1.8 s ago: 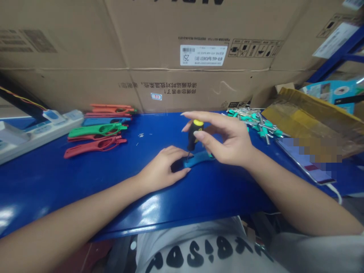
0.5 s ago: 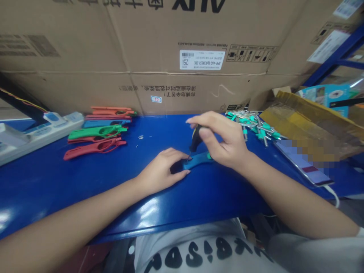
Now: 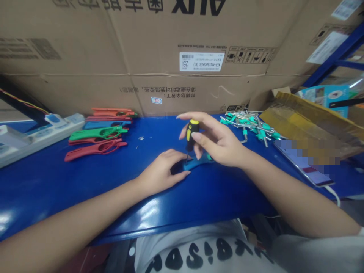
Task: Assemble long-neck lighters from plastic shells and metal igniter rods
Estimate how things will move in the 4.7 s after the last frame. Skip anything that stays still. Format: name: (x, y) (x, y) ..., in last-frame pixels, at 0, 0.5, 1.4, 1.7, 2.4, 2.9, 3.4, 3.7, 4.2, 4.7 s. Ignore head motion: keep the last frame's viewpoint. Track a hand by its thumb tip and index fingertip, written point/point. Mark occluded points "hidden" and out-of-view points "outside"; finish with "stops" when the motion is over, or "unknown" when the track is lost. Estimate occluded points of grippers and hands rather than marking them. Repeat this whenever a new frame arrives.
black and yellow screwdriver: (192, 136) (198, 139) (192, 138) (194, 140) (193, 141) (192, 139) (192, 140) (191, 138) (193, 140) (243, 111)
left hand: (189, 172)/(192, 161) (190, 172)/(193, 161) (189, 172)/(192, 162) (189, 172)/(192, 161) (189, 172)/(192, 161) (189, 172)/(192, 162) (189, 172)/(192, 161) (190, 171)/(192, 162) (190, 172)/(192, 161) (173, 166)/(183, 152)
right hand: (193, 137)/(181, 121) (191, 142)/(184, 126) (195, 138)/(179, 126) (195, 138)/(180, 126) (195, 141)/(182, 127) (195, 138)/(177, 124) (190, 142)/(176, 127) (193, 137)/(175, 121) (183, 149)/(180, 132) (224, 115)/(224, 112)

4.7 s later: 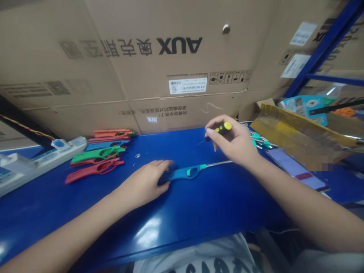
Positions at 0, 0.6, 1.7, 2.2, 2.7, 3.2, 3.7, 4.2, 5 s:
black and yellow screwdriver: (218, 131) hidden hidden (232, 139) (234, 144) stops
blue long-neck lighter: (185, 173) (181, 143) (171, 133) stops
green lighter shell half: (96, 158) (96, 158) (96, 158) (96, 158) (125, 162) (155, 166) (186, 170) (187, 168) (194, 184)
green lighter shell half: (96, 154) (96, 154) (96, 154) (96, 154) (127, 158) (157, 163) (186, 167) (186, 164) (189, 163)
left hand: (168, 182)/(177, 167) (166, 148)/(169, 144) (152, 134)/(152, 131) (106, 154)/(110, 143) unknown
right hand: (206, 134)/(207, 131) (225, 140)/(217, 135) (222, 144)/(218, 138) (229, 139)/(228, 135) (210, 148)/(204, 147) (203, 156)/(197, 155) (197, 174)/(195, 167) (199, 161)/(202, 162) (202, 172)/(198, 165)

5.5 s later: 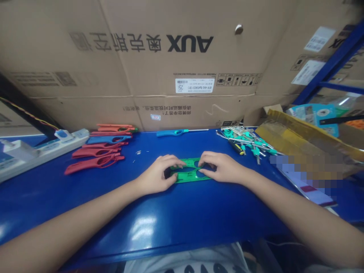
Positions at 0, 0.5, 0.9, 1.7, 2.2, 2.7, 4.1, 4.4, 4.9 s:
green lighter shell half: (190, 177) (188, 176) (188, 176) (181, 175) (172, 178) (177, 174) stops
green lighter shell half: (188, 163) (188, 162) (187, 162) (182, 162) (174, 165) (177, 162) stops
metal igniter rod with teal tip and wires: hidden hidden hidden (226, 132) (202, 165) (203, 165) (202, 170) (203, 172) (202, 174)
left hand: (174, 174)/(186, 167) (170, 173)/(185, 166) (170, 173)/(184, 163) (176, 182)/(179, 173) (166, 186)/(173, 176) (180, 183)/(177, 171) (174, 174)/(178, 171) (175, 175)/(179, 172) (172, 174)/(176, 174)
right hand: (201, 172)/(199, 169) (239, 141)/(238, 139) (241, 141)/(240, 140) (225, 136)/(227, 137) (198, 168)/(197, 168) (198, 169)/(199, 167) (203, 171)/(199, 172) (202, 172)/(199, 173) (202, 174)/(201, 175)

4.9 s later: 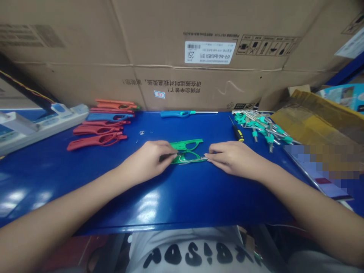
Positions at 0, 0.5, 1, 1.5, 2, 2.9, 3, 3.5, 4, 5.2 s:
green lighter shell half: (183, 159) (182, 159) (182, 159) (183, 160) (185, 161) (186, 161) (186, 161) (186, 161) (188, 162) (190, 159)
metal igniter rod with teal tip and wires: (209, 159) (209, 159) (210, 158) (210, 158) (209, 161) (204, 164) (204, 164) (203, 164) (216, 159) (226, 157)
left hand: (177, 156)/(181, 157) (175, 157)/(176, 160) (174, 167)/(182, 156) (173, 165)/(183, 156) (173, 166)/(186, 159) (175, 169)/(190, 167) (175, 170)/(190, 167) (174, 170)/(191, 166) (181, 172)/(198, 166) (176, 166)/(193, 161)
right hand: (209, 158)/(207, 160) (210, 159)/(208, 162) (212, 157)/(211, 161) (213, 158)/(210, 160) (212, 159)/(214, 162) (207, 168)/(206, 168) (206, 167)/(205, 168) (206, 166)/(202, 167) (202, 159)/(200, 161) (253, 127)/(251, 123)

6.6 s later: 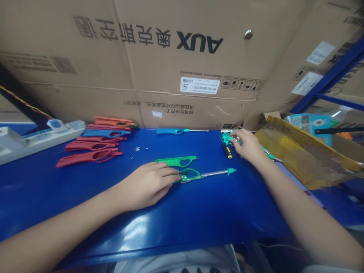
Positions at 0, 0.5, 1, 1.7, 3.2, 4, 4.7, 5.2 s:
small teal plastic trigger: hidden (226, 137) (203, 162) (190, 173) (188, 178) (187, 179) (188, 175) (188, 175)
left hand: (171, 185)/(183, 181) (171, 185)/(182, 183) (170, 181)/(181, 178) (178, 182)/(183, 175) (178, 186)/(186, 175) (182, 182)/(184, 172) (173, 187)/(183, 177) (175, 184)/(182, 172)
right hand: (232, 140)/(229, 138) (227, 139)/(228, 140) (209, 166)/(209, 165) (196, 175)/(197, 177) (192, 183)/(191, 180) (193, 176)/(190, 170) (236, 142)/(233, 136) (235, 144)/(233, 138)

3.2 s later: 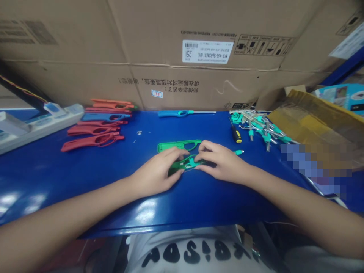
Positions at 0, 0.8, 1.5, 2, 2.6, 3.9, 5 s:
left hand: (182, 170)/(190, 159) (186, 165)/(189, 156) (177, 170)/(187, 161) (178, 168)/(186, 156) (173, 165)/(184, 154) (187, 161)/(180, 158) (187, 166)/(185, 162)
right hand: (197, 167)/(196, 164) (198, 160)/(195, 154) (247, 123)/(244, 116) (245, 126)/(243, 118) (242, 123)/(240, 120) (199, 161)/(198, 163) (199, 166)/(189, 166)

